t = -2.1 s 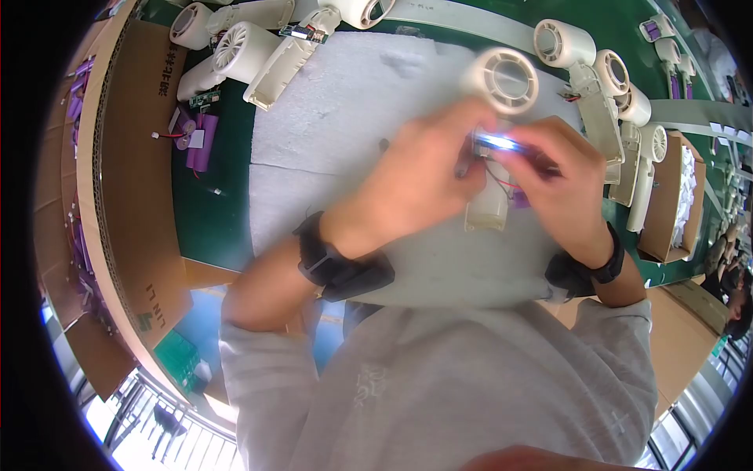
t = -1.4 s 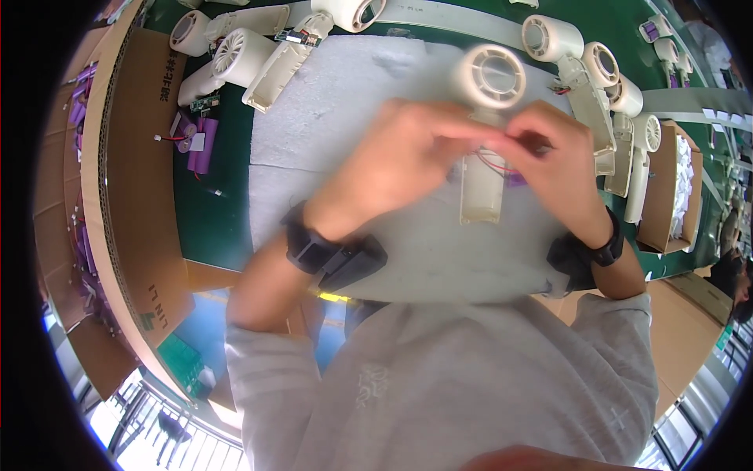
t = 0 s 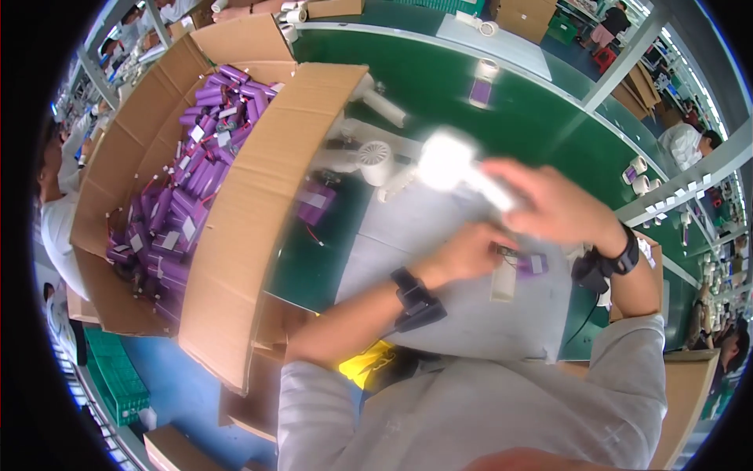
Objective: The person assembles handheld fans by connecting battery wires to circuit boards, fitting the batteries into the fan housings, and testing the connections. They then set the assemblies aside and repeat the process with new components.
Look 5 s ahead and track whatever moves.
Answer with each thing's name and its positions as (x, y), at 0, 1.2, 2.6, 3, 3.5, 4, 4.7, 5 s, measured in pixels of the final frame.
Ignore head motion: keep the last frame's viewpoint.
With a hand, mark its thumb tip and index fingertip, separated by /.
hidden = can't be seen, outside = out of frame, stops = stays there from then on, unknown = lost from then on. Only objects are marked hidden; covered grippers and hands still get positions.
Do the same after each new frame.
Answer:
white handheld fan with open handle: (506, 265) (497, 243) (505, 246) (514, 245) (518, 242) (515, 242) (503, 240) (505, 240)
purple battery pack: (532, 265) (520, 265) (528, 265) (535, 264) (535, 264) (535, 264) (529, 281) (534, 293)
white handheld fan housing: (468, 174) (378, 216) stops
white handheld fan housing: (379, 102) (379, 102) (379, 102) (379, 102) (468, 120) (529, 186) (533, 198) (533, 198)
right hand: (513, 219)/(482, 168) (525, 281)/(528, 270) (540, 272)/(542, 266) (612, 191)/(616, 184) (490, 141)/(499, 136) (556, 218)/(559, 214) (525, 294)/(521, 269) (531, 303)/(522, 280)

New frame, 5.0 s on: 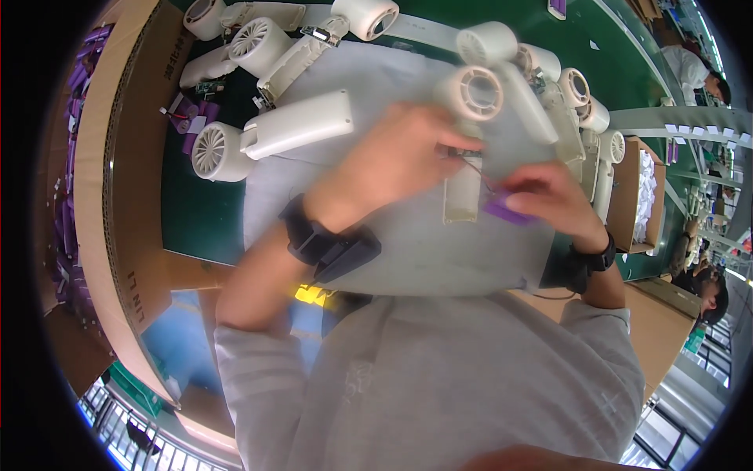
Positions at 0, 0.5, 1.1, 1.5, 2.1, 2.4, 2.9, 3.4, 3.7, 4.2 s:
purple battery pack: (511, 206) (513, 210) (478, 209) (464, 201) (465, 193) (465, 195) (465, 197) (461, 193) stops
left hand: (452, 164)/(479, 143) (455, 168)/(477, 145) (453, 162)/(477, 142) (448, 159)/(473, 142) (447, 156)/(472, 142) (453, 159)/(478, 143) (462, 159)/(477, 145) (453, 176)/(480, 144) (451, 181)/(473, 145) (454, 183)/(477, 145)
right hand: (507, 217)/(495, 185) (524, 267)/(494, 169) (483, 246)/(476, 173) (462, 232)/(470, 174) (465, 227)/(474, 187) (462, 222)/(475, 194) (467, 223)/(477, 198) (461, 220)/(476, 177) (461, 193)/(472, 159) (465, 176)/(466, 162)

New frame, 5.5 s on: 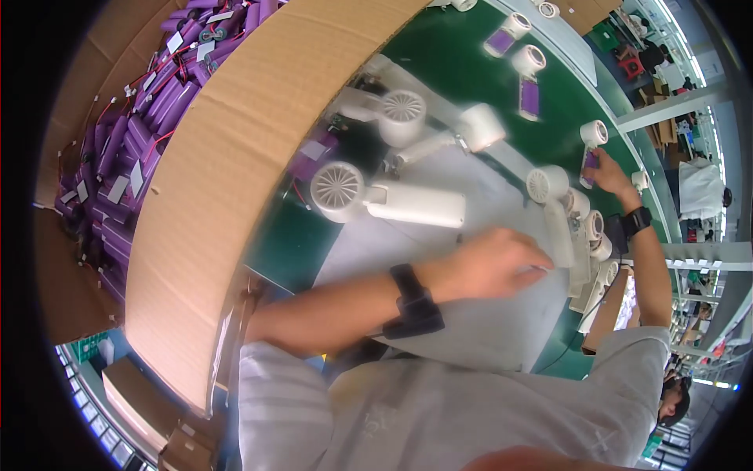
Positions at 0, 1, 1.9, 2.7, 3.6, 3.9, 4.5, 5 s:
white handheld fan with open handle: (591, 151) (607, 172) (607, 172) (607, 172) hidden hidden hidden hidden
purple battery pack: (589, 166) (604, 188) (604, 188) (604, 188) hidden hidden hidden hidden
white handheld fan with open handle: hidden (601, 96) (513, 263) (513, 263) (513, 263) (513, 263) (512, 254) (513, 254)
purple battery pack: hidden hidden (271, 112) (380, 133) (605, 432) (517, 288) (496, 294) (508, 292)
small green circuit board: hidden hidden (502, 272) (502, 272) (487, 258) (476, 266) (479, 268) (482, 269)
left hand: (539, 275)/(549, 269) (554, 254)/(546, 250) (259, 95)/(254, 77) (332, 145)/(349, 120) (468, 279)/(485, 246) (464, 280)/(478, 256) (457, 278)/(483, 271) (457, 276)/(480, 272)
right hand: (587, 166)/(593, 152) (634, 83)/(630, 81) outside (591, 443)/(596, 423) (589, 436)/(586, 427) (495, 296)/(503, 285) (478, 279)/(491, 273) (480, 283)/(499, 275)

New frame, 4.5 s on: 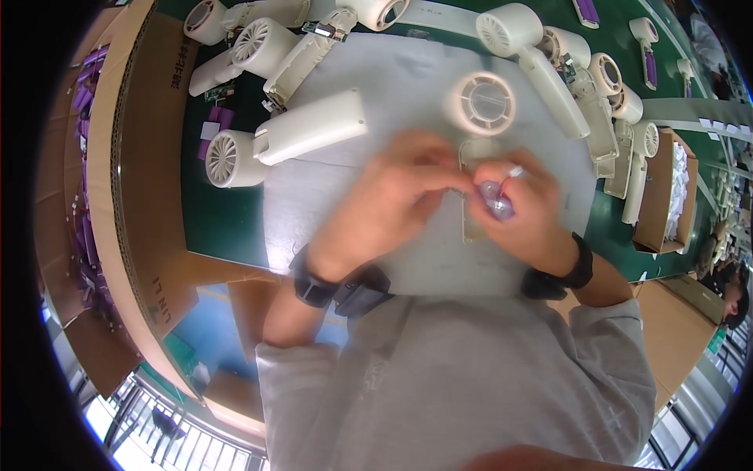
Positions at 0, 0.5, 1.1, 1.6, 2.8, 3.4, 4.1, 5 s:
purple battery pack: (497, 200) (509, 195) (510, 196) (511, 196) (508, 196) (513, 188) (511, 182) (525, 181)
small green circuit board: (448, 178) (449, 179) (449, 177) (450, 174) (472, 176) (479, 166) stops
left hand: (440, 192)/(465, 176) (438, 190)/(460, 180) (439, 196)/(457, 178) (445, 197)/(458, 163) (442, 189)/(468, 152) (443, 182)/(464, 159) (441, 180)/(462, 159) (448, 187)/(471, 150)
right hand: (471, 186)/(479, 176) (470, 191)/(489, 176) (480, 188)/(485, 178) (482, 202)/(492, 193) (473, 183)/(482, 157) (474, 177)/(481, 144) (474, 173)/(477, 145) (487, 173)/(489, 152)

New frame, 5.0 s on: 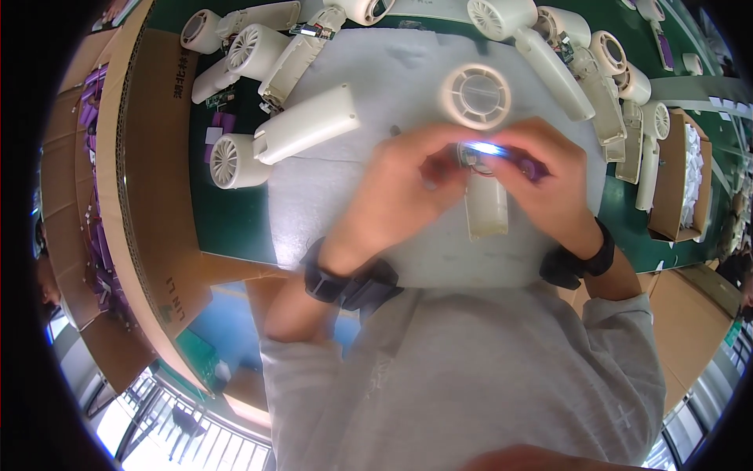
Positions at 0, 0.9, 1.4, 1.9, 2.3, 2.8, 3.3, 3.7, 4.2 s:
white handheld fan with open handle: (481, 145) (481, 144) (481, 144) (477, 144) (477, 140) (467, 143) (450, 145) (445, 140) (455, 143)
purple battery pack: (531, 168) (525, 184) (523, 184) (523, 176) (524, 184) (514, 186) (504, 184) (504, 178) (514, 179)
small green circuit board: (482, 153) (481, 162) (477, 159) (483, 159) (472, 157) (457, 161) (445, 160) (440, 152) (442, 160)
left hand: (453, 177)/(474, 139) (457, 181)/(476, 140) (461, 171)/(476, 141) (453, 170)/(485, 150) (462, 174)/(486, 149) (451, 174)/(474, 151) (438, 175)/(459, 152) (427, 172)/(446, 146) (442, 172)/(466, 148)
right hand: (492, 162)/(492, 140) (490, 168)/(495, 156) (491, 170)/(493, 153) (495, 188)/(511, 161) (529, 207)/(539, 181) (533, 203)/(534, 192) (528, 200)/(531, 191) (535, 192)/(537, 188) (594, 195)/(603, 164)

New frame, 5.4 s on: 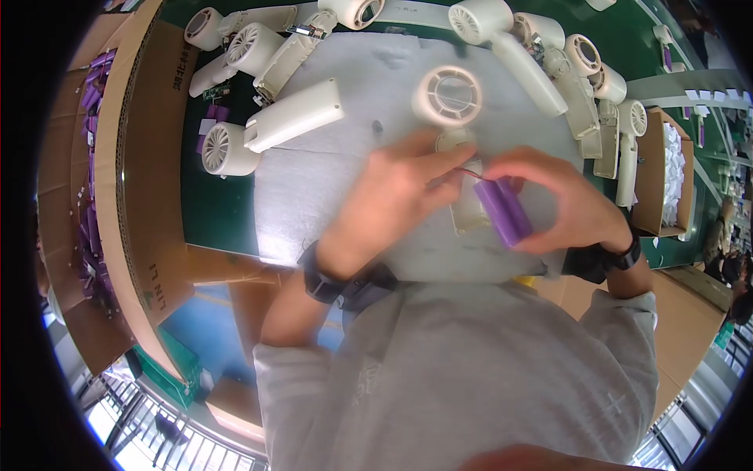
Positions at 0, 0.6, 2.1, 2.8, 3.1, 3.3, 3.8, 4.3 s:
white handheld fan with open handle: (459, 144) (460, 144) (458, 145) (463, 147) (481, 148) (517, 28) outside outside
purple battery pack: (504, 211) (474, 211) (472, 202) (475, 201) (508, 199) (559, 75) outside outside
left hand: (452, 178)/(470, 144) (454, 174)/(473, 146) (461, 202)/(468, 148) (467, 195)/(476, 149) (477, 202)/(485, 145) (478, 183)/(482, 123) (460, 166)/(469, 144) (464, 150)/(472, 135)
right hand: (519, 249)/(489, 177) (486, 240)/(470, 189) (480, 228)/(462, 165) (470, 243)/(465, 179) (490, 221)/(494, 144) (549, 87)/(530, 22) outside outside

